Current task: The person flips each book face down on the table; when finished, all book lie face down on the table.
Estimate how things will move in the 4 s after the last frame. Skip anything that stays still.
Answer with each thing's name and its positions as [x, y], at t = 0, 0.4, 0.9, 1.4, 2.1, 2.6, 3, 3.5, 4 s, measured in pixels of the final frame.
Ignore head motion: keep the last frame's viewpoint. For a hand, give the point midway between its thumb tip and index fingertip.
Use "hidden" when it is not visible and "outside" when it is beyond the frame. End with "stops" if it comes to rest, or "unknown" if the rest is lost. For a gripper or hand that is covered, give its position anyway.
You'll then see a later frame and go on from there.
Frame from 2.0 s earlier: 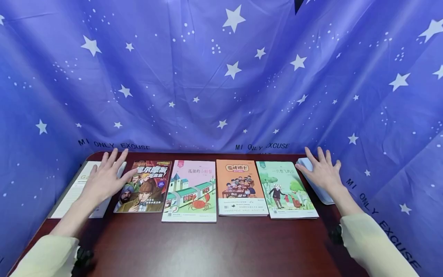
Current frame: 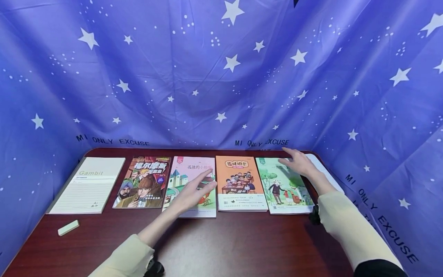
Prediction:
green illustrated book: [284, 185] [284, 185] [284, 185] [284, 185] [285, 189] [287, 191] stops
left hand: [217, 177] [230, 185] [245, 197] [256, 206] [268, 212] [268, 210] [270, 208] stops
right hand: [285, 154] [282, 158] [283, 164] [282, 165] [284, 168] stops

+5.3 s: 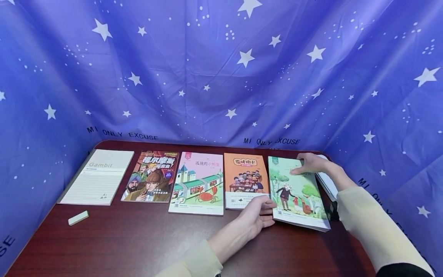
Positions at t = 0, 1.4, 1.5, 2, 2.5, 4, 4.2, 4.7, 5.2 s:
green illustrated book: [296, 191] [239, 171] [236, 171] [224, 166] [222, 164] [222, 157] [223, 155] [223, 152] [222, 151]
left hand: [279, 205] [208, 168] [203, 165] [186, 159] [181, 155] [181, 153] [181, 152] [177, 150] [177, 150]
right hand: [297, 167] [269, 156] [266, 156] [262, 158] [258, 158] [261, 158] [262, 157] [264, 154] [268, 150]

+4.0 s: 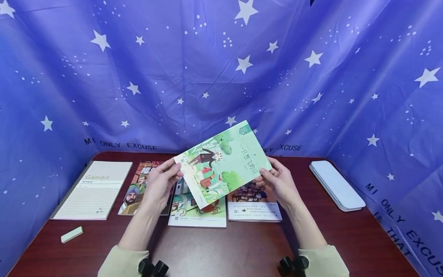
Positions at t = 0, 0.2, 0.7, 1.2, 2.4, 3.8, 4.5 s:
right hand: [263, 164] [264, 163] [266, 160] [270, 156] [273, 160] [270, 159] [270, 157]

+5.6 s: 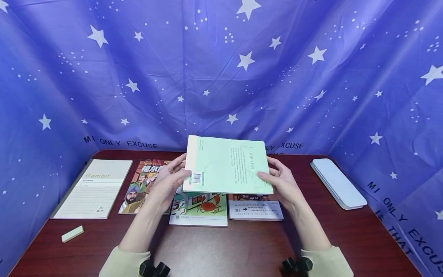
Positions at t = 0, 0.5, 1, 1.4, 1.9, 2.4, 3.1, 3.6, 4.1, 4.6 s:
green illustrated book: [227, 165] [227, 165] [226, 168] [228, 168] [231, 171] [241, 172] [261, 175] [275, 179] [288, 184] [299, 187]
left hand: [191, 164] [192, 162] [193, 164] [195, 165] [198, 165] [208, 170] [235, 189] [257, 202] [276, 211] [290, 214]
right hand: [263, 165] [262, 165] [262, 168] [266, 165] [268, 163] [277, 157] [288, 157] [295, 158] [297, 164] [308, 166]

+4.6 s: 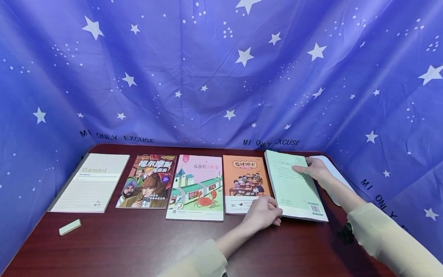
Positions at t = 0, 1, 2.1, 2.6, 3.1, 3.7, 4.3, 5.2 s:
right hand: [304, 163] [306, 165] [305, 166] [296, 161] [270, 154] [254, 159] [252, 165] [255, 171]

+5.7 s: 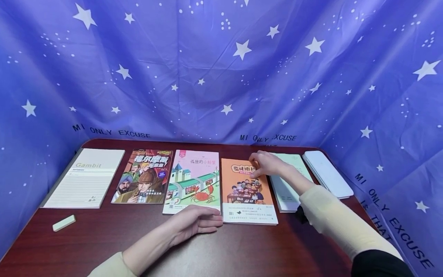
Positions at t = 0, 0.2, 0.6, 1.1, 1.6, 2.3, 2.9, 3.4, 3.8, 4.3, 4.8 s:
orange illustrated book: [247, 190] [247, 190] [248, 192] [248, 191] [249, 192] [242, 186] [230, 181] [217, 175] [216, 171] [215, 170] [218, 167]
left hand: [221, 214] [221, 214] [221, 215] [221, 213] [221, 211] [207, 196] [198, 181] [184, 164] [179, 159] stops
right hand: [254, 171] [253, 171] [255, 172] [256, 173] [257, 172] [257, 167] [252, 163] [248, 160] [250, 160] stops

